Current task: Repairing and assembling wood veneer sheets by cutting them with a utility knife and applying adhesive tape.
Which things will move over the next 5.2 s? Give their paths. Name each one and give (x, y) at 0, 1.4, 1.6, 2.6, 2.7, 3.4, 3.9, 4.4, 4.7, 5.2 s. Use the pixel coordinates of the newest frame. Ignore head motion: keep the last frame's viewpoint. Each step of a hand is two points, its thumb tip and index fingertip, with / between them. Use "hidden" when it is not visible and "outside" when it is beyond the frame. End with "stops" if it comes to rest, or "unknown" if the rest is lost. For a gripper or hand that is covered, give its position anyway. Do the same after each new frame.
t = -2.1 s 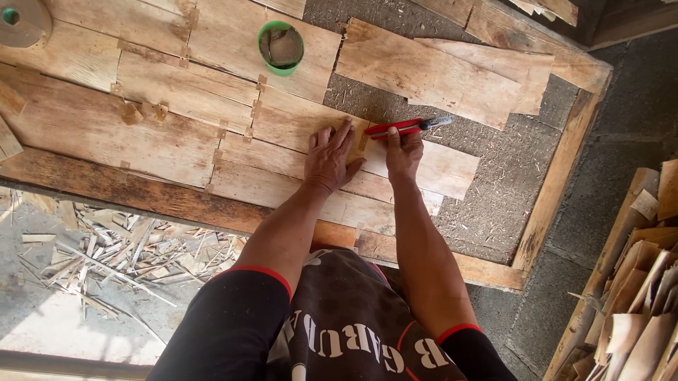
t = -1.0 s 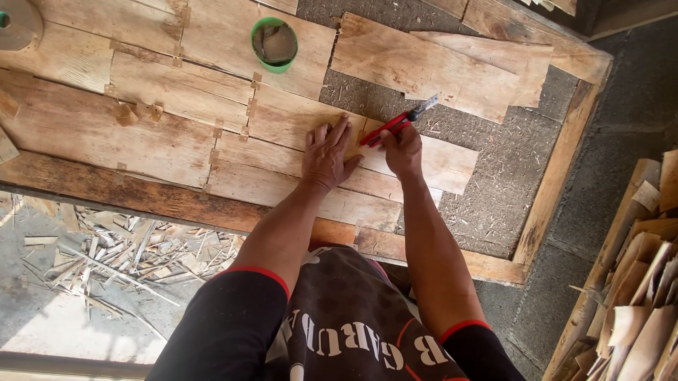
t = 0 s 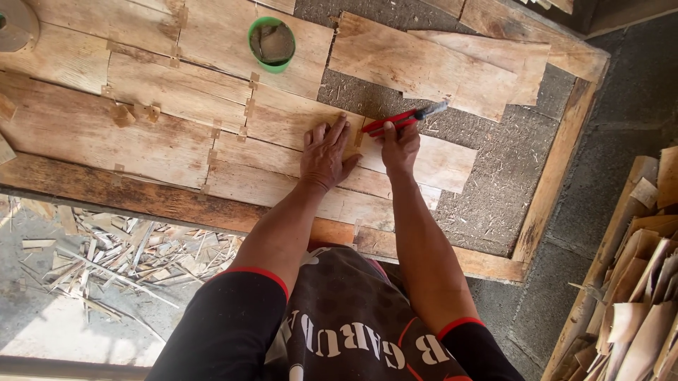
red utility knife: (404, 119) (380, 228) (369, 230) (352, 244) (348, 237) (283, 107) (279, 87) (272, 85) (274, 84) (264, 85)
green cup with sponge: (271, 44) (271, 44) (271, 44) (212, 12) (212, 16) (227, 14) stops
left hand: (360, 158)/(345, 122) (338, 156)/(321, 125) (294, 110)/(264, 94) (229, 36)/outside (229, 43)/outside (116, 230)/(97, 235) (68, 192)/(94, 214) (60, 192)/(102, 213) (65, 188)/(101, 213) (89, 182)/(116, 216)
right hand: (388, 122)/(390, 122) (365, 226)/(365, 226) (352, 228)/(354, 228) (334, 241)/(338, 239) (332, 234)/(335, 233) (266, 118)/(273, 121) (259, 97)/(270, 99) (254, 92)/(264, 94) stops

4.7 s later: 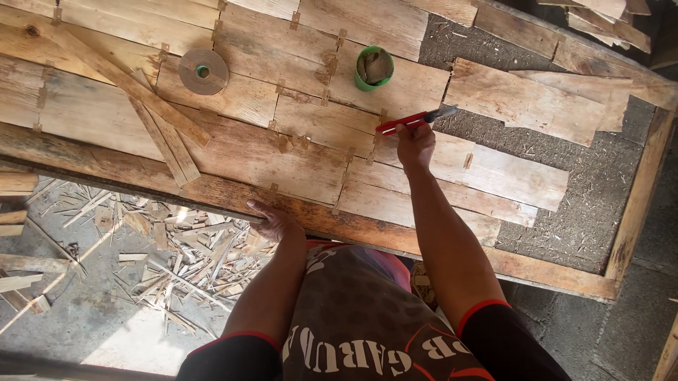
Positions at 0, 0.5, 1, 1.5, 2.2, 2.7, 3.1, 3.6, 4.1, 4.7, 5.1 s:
red utility knife: (416, 120) (412, 120) (413, 127) (418, 128) (392, 143) (424, 132) (412, 138) (409, 139) (418, 115) (422, 100) (389, 129)
left hand: (249, 200)/(251, 225) (255, 197)/(255, 229) (256, 195)/(256, 224) (253, 199)/(257, 212) (257, 217)/(255, 203) (260, 232)/(253, 210) (259, 196)/(261, 221) (257, 198)/(261, 219) (259, 193)/(258, 222) stops
right hand: (397, 125)/(405, 129) (399, 126)/(407, 129) (397, 134)/(406, 136) (399, 138)/(406, 140) (376, 148)/(378, 147) (409, 135)/(415, 135) (395, 147)/(403, 149) (395, 148)/(401, 149) (400, 124)/(407, 124) (403, 105)/(410, 110) (372, 140)/(379, 141)

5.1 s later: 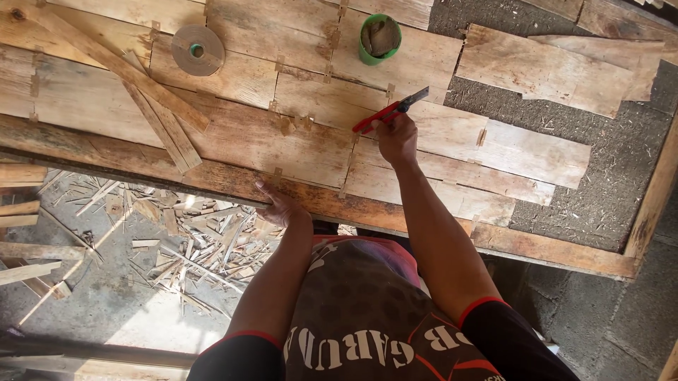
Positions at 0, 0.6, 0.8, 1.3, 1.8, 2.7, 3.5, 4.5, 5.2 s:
red utility knife: (391, 111) (397, 197) (454, 220) (487, 269) (472, 250) (416, 208) (419, 215) stops
narrow notched veneer sheet: (543, 71) (543, 71) (543, 71) (543, 71) (543, 71) (543, 71) (543, 71) (527, 114) (496, 193)
left hand: (259, 182)/(258, 213) (260, 195)/(259, 215) (266, 202)/(256, 213) (302, 281)/(307, 279) (317, 299)/(306, 295) (373, 248)/(360, 233) (409, 259)/(400, 243) (429, 245)/(414, 229) (430, 246)/(416, 229)
right hand: (374, 123)/(381, 124) (390, 212)/(390, 207) (440, 231)/(439, 231) (492, 281)/(495, 277) (473, 284)/(470, 276) (434, 229)/(440, 222) (511, 154)/(530, 125) (537, 151)/(560, 90) (530, 157)/(547, 125)

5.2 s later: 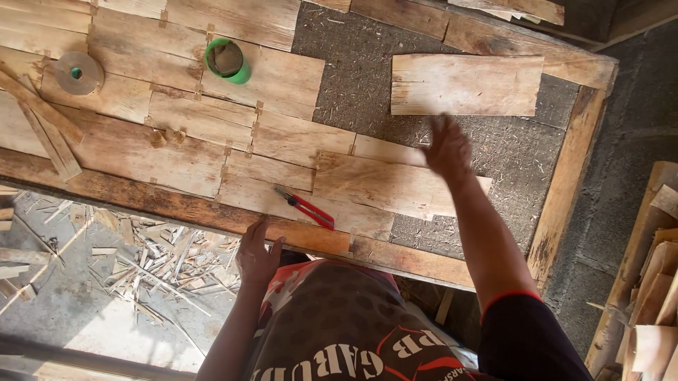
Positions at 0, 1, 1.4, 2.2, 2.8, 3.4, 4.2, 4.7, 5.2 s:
narrow notched veneer sheet: (400, 187) (400, 187) (400, 187) (400, 187) (400, 187) (400, 187) (394, 188) (430, 180) (503, 173)
wide veneer sheet: (466, 85) (456, 96) (456, 100) (389, 113) (385, 108) stops
left hand: (282, 238)/(266, 220) (287, 249)/(266, 233) (279, 241)/(261, 229) (308, 142)/(304, 116) (305, 140)/(307, 116) (303, 140)/(308, 118) (303, 138)/(312, 117) (292, 138)/(310, 116) (292, 136)/(310, 116)
right hand: (417, 149)/(433, 115) (477, 130)/(535, 114) (516, 124)/(514, 127) (457, 141)/(455, 147) (453, 138)/(451, 142) (443, 143)/(457, 142) (404, 219)/(407, 162) (439, 215)/(452, 168) (473, 195)/(536, 181)

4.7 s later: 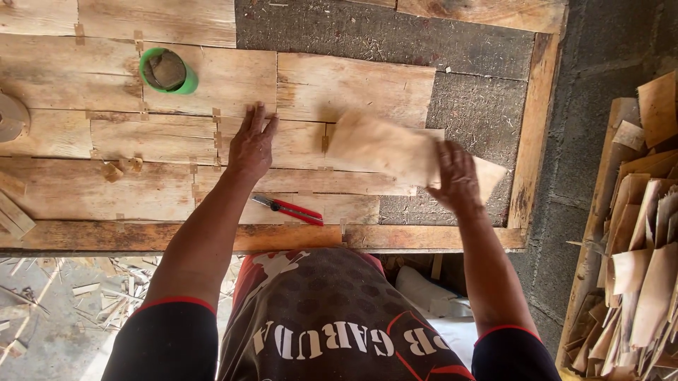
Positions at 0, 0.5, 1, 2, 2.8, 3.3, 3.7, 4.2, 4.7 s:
narrow notched veneer sheet: (413, 157) (482, 135) (481, 127) stops
left hand: (262, 142)/(276, 114) (261, 140)/(275, 113) (264, 141)/(275, 116) (267, 145)/(276, 120) (272, 125)/(273, 125) (268, 107)/(276, 96) (269, 112)/(272, 77) (276, 122)/(275, 78) (275, 121)/(277, 79)
right hand: (427, 189)/(434, 141) (455, 161)/(513, 136) (437, 102)/(432, 93) (431, 98)/(433, 97) (428, 97)/(432, 97) (430, 96)/(433, 99) stops

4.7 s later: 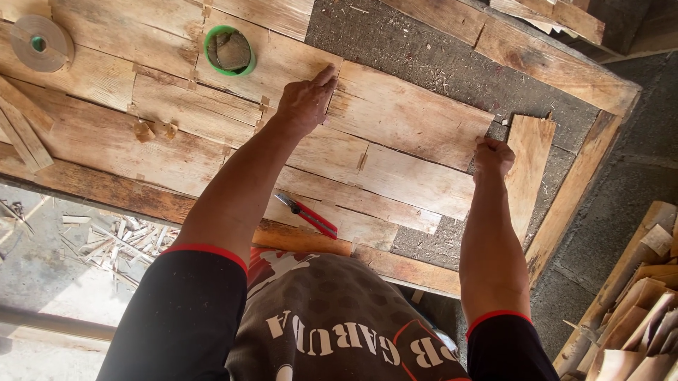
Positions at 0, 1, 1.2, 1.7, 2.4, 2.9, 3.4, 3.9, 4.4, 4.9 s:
left hand: (320, 118)/(334, 77) (321, 120)/(335, 77) (323, 125)/(333, 78) (323, 126)/(333, 75) (323, 125)/(333, 74) (328, 132)/(333, 72) (327, 130)/(334, 70) stops
right hand: (478, 138)/(481, 140) (476, 138)/(480, 141) (476, 137)/(480, 139) (476, 137)/(479, 140) (479, 137)/(482, 140) (471, 143)/(482, 135) (469, 143)/(483, 135) (421, 128)/(429, 117) (386, 120)/(419, 86) (388, 122)/(422, 86)

